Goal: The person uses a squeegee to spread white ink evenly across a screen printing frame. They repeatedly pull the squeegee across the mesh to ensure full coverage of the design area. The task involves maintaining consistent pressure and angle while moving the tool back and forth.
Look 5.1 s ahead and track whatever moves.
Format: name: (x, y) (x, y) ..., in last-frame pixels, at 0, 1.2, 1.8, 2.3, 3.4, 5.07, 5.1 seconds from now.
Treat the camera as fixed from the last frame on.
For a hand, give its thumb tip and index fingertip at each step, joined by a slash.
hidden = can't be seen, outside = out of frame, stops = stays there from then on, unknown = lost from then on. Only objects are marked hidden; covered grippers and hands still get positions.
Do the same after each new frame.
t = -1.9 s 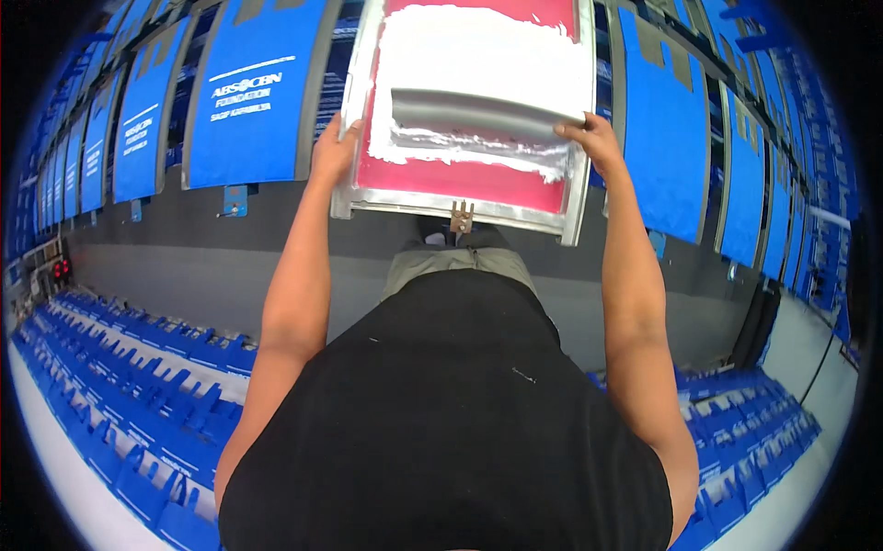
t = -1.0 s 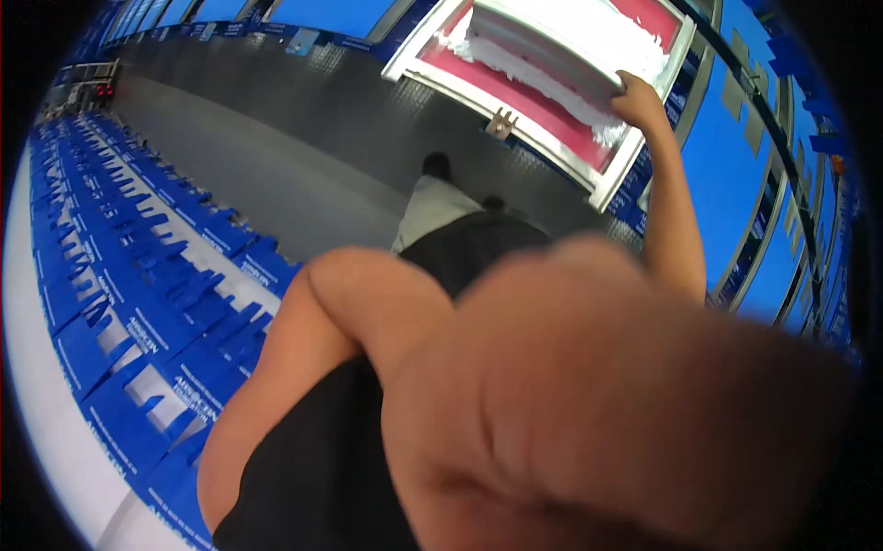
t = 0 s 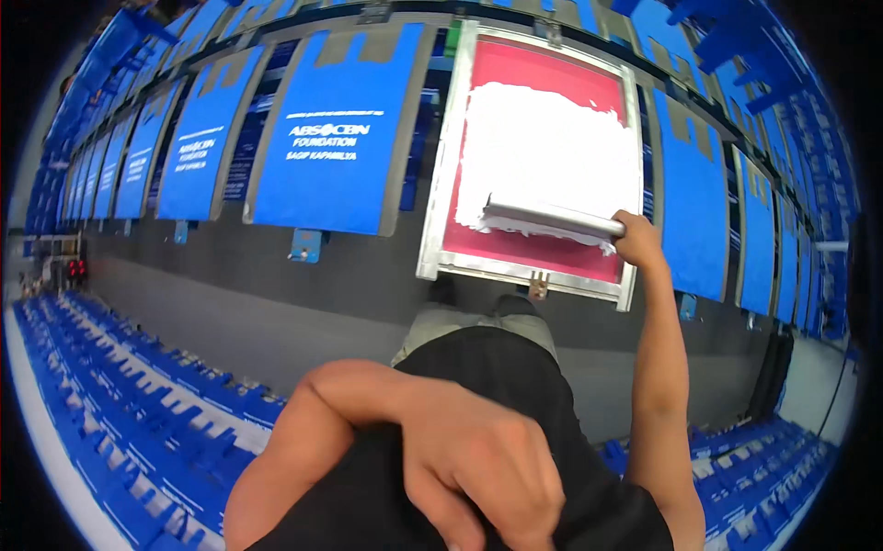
metal squeegee: (552, 219) (542, 245) (531, 197) (539, 255) (539, 230) (535, 98) (534, 100)
left hand: outside/(549, 546) (465, 250)/(470, 230) (468, 204)/(470, 189) (464, 253)/(476, 232) (464, 223)/(475, 204) (543, 311)/(537, 330) (543, 308)/(537, 327)
right hand: (620, 237)/(614, 220) (615, 254)/(606, 238) (598, 214)/(586, 198) (607, 258)/(594, 244) (610, 236)/(590, 217) (583, 111)/(565, 91) (583, 120)/(564, 100)

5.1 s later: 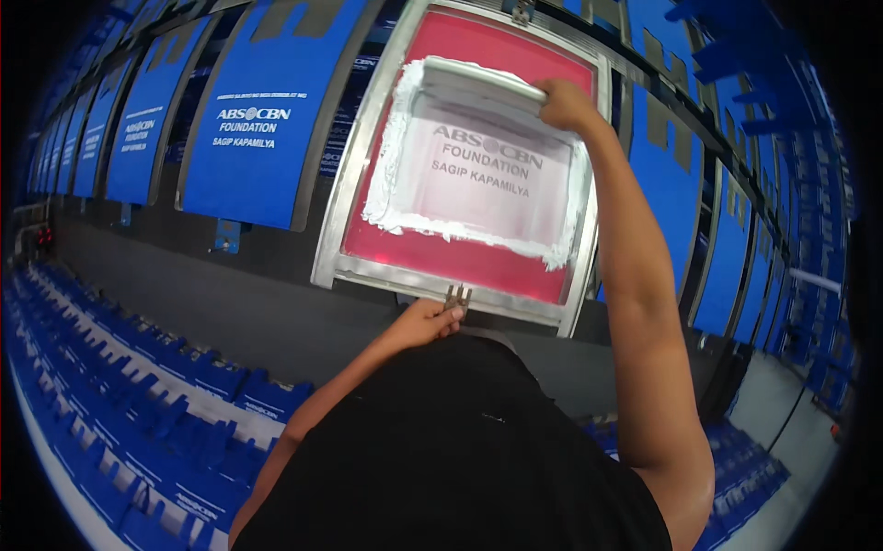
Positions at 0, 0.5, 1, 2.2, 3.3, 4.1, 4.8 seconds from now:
metal squeegee: (493, 87) (452, 201) (426, 163) (510, 221) (546, 193) (506, 213) (521, 186)
aluminium screen printing frame with red mesh: (476, 156) (461, 127) (420, 135) (488, 181) (495, 146) stops
left hand: (461, 311)/(454, 328) (440, 279)/(425, 296) (296, 167)/(288, 164) (383, 206)/(372, 198) (484, 177)/(486, 160) (438, 218)/(446, 199) (448, 172)/(463, 155)
right hand: (545, 116)/(530, 91) (509, 229)/(507, 203) (493, 184)/(499, 176) (573, 244)/(576, 230) (605, 223)/(595, 205) (568, 242)/(560, 224) (586, 202)/(573, 186)

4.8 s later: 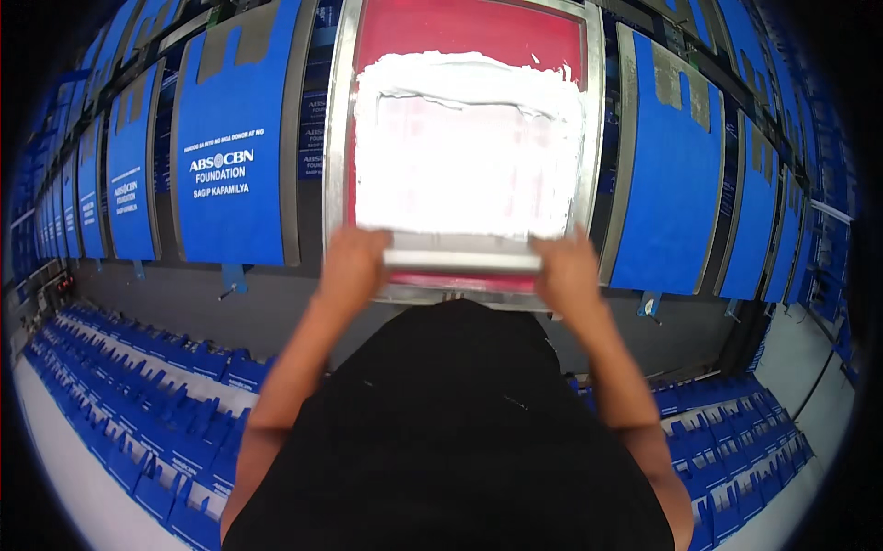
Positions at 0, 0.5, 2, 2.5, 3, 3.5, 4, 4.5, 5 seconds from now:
metal squeegee: (461, 253) (474, 207) (489, 122) (455, 80) (418, 223) (423, 357) (447, 357) (460, 206) (450, 275)
aluminium screen printing frame with red mesh: (466, 141) (466, 141) (466, 141) (466, 141) (457, 164) (445, 155) (467, 149) stops
left hand: (375, 251)/(387, 229) (394, 209)/(393, 184) (415, 134)/(408, 110) (433, 354)/(419, 357) (426, 387)/(426, 398) (438, 392)/(433, 398) (371, 353)/(370, 340) (383, 221)/(389, 204) (383, 284)/(387, 270)
right hand: (550, 257)/(535, 236) (564, 222)/(550, 200) (572, 150)/(557, 128) (555, 107)/(538, 74) (483, 255)/(462, 220) (496, 372)/(490, 351) (531, 364)/(522, 343) (541, 223)/(528, 206) (528, 285)/(518, 268)

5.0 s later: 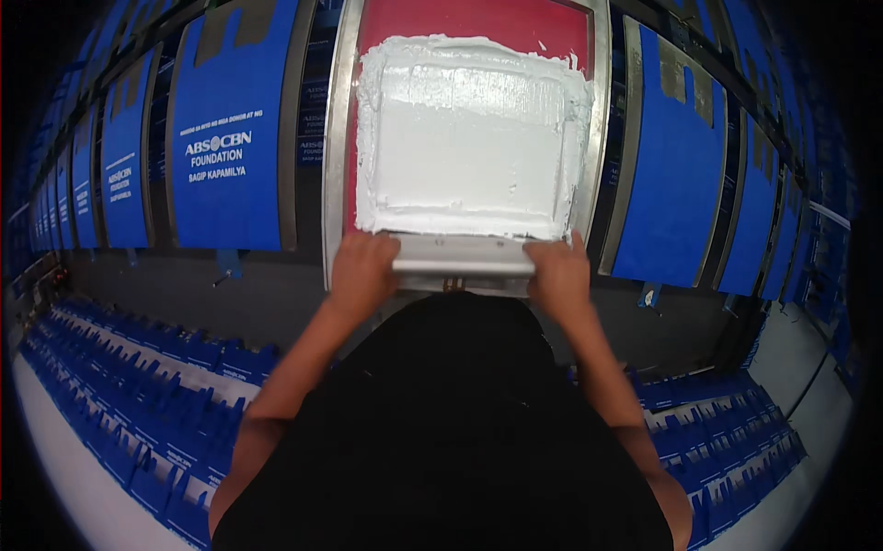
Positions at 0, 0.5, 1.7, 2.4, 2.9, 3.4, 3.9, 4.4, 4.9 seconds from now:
metal squeegee: (462, 256) (474, 123) (507, 68) (459, 81) (437, 339) (477, 254) (445, 316) (435, 268) (411, 229)
aluminium screen printing frame with red mesh: (470, 128) (470, 128) (470, 128) (472, 139) (454, 124) (464, 145) (430, 203) (438, 179) (418, 167)
left hand: (390, 265)/(395, 250) (403, 132)/(399, 113) (431, 68)/(410, 36) (451, 370)/(446, 385) (450, 370)/(445, 378) (316, 309)/(304, 296) (299, 380)/(288, 358) (280, 303)/(276, 282) (263, 265)/(265, 245)
right hand: (542, 268)/(532, 249) (572, 155)/(556, 131) (602, 89)/(576, 62) (537, 109)/(511, 69) (514, 353)/(511, 324) (573, 287)/(577, 266) (544, 327)/(546, 303) (529, 295)/(539, 267) (510, 263)/(518, 236)

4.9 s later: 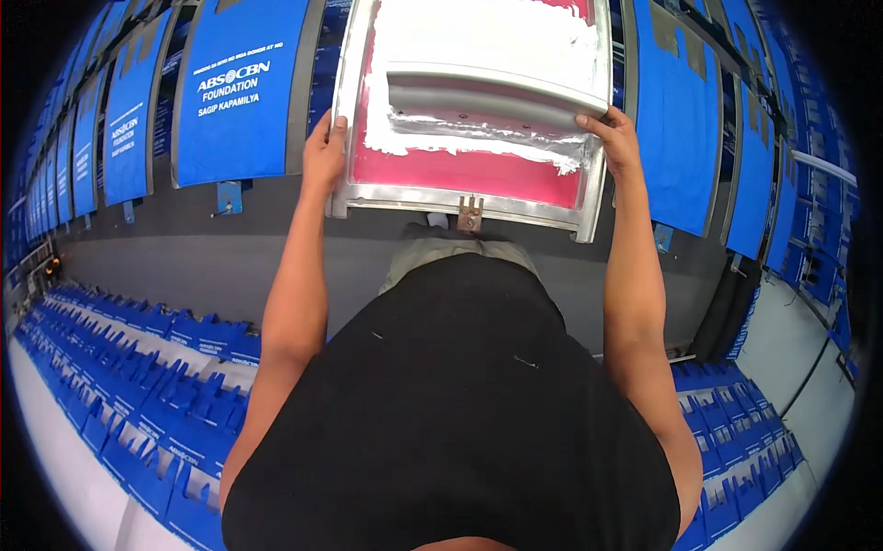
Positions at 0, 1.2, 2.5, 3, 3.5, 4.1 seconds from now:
metal squeegee: (493, 96) (487, 64) (492, 120) (489, 165) (491, 166) outside
left hand: (343, 116)/(339, 110) (411, 81)/(419, 56) (408, 127)/(419, 104) (405, 160)/(418, 138) (402, 161)/(416, 139) (432, 42)/(408, 26)
right hand: (579, 120)/(581, 105) (564, 86)/(551, 71) (575, 142)/(561, 120) (570, 172)/(557, 149) (579, 172)/(563, 153) (590, 17)/(570, 1)

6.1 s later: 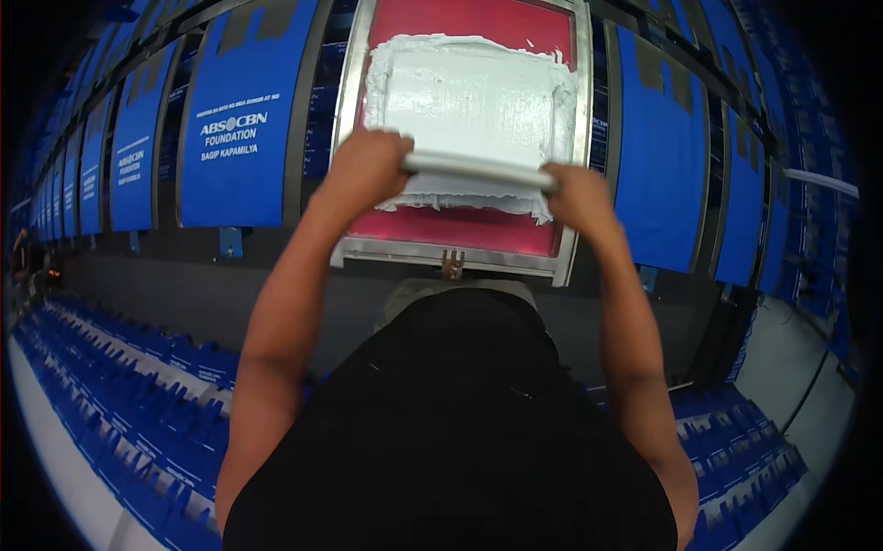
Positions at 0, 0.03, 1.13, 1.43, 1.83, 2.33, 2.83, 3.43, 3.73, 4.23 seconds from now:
metal squeegee: (477, 172) (479, 149) (469, 116) (466, 200) (476, 70) (473, 90) (467, 157) (467, 54) (467, 46) (460, 231)
aluminium screen printing frame with red mesh: (468, 117) (468, 117) (468, 117) (468, 117) (468, 117) (468, 117) (468, 117) (468, 117) (462, 135) (465, 120)
left hand: (406, 172)/(400, 160) (404, 152)/(400, 139) (399, 125)/(403, 111) (380, 196)/(390, 171) (411, 83)/(404, 64) (404, 95)/(403, 84) (389, 161)/(396, 144) (435, 267)/(421, 273) (459, 296)/(451, 310) (459, 277)/(454, 295)
right hand: (555, 194)/(548, 179) (557, 174)/(551, 160) (549, 142)/(538, 123) (553, 205)/(536, 182) (554, 100)/(539, 81) (549, 117)/(535, 98) (545, 178)/(534, 159) (548, 72)/(538, 55) (527, 63)/(510, 44) (509, 244)/(498, 217)

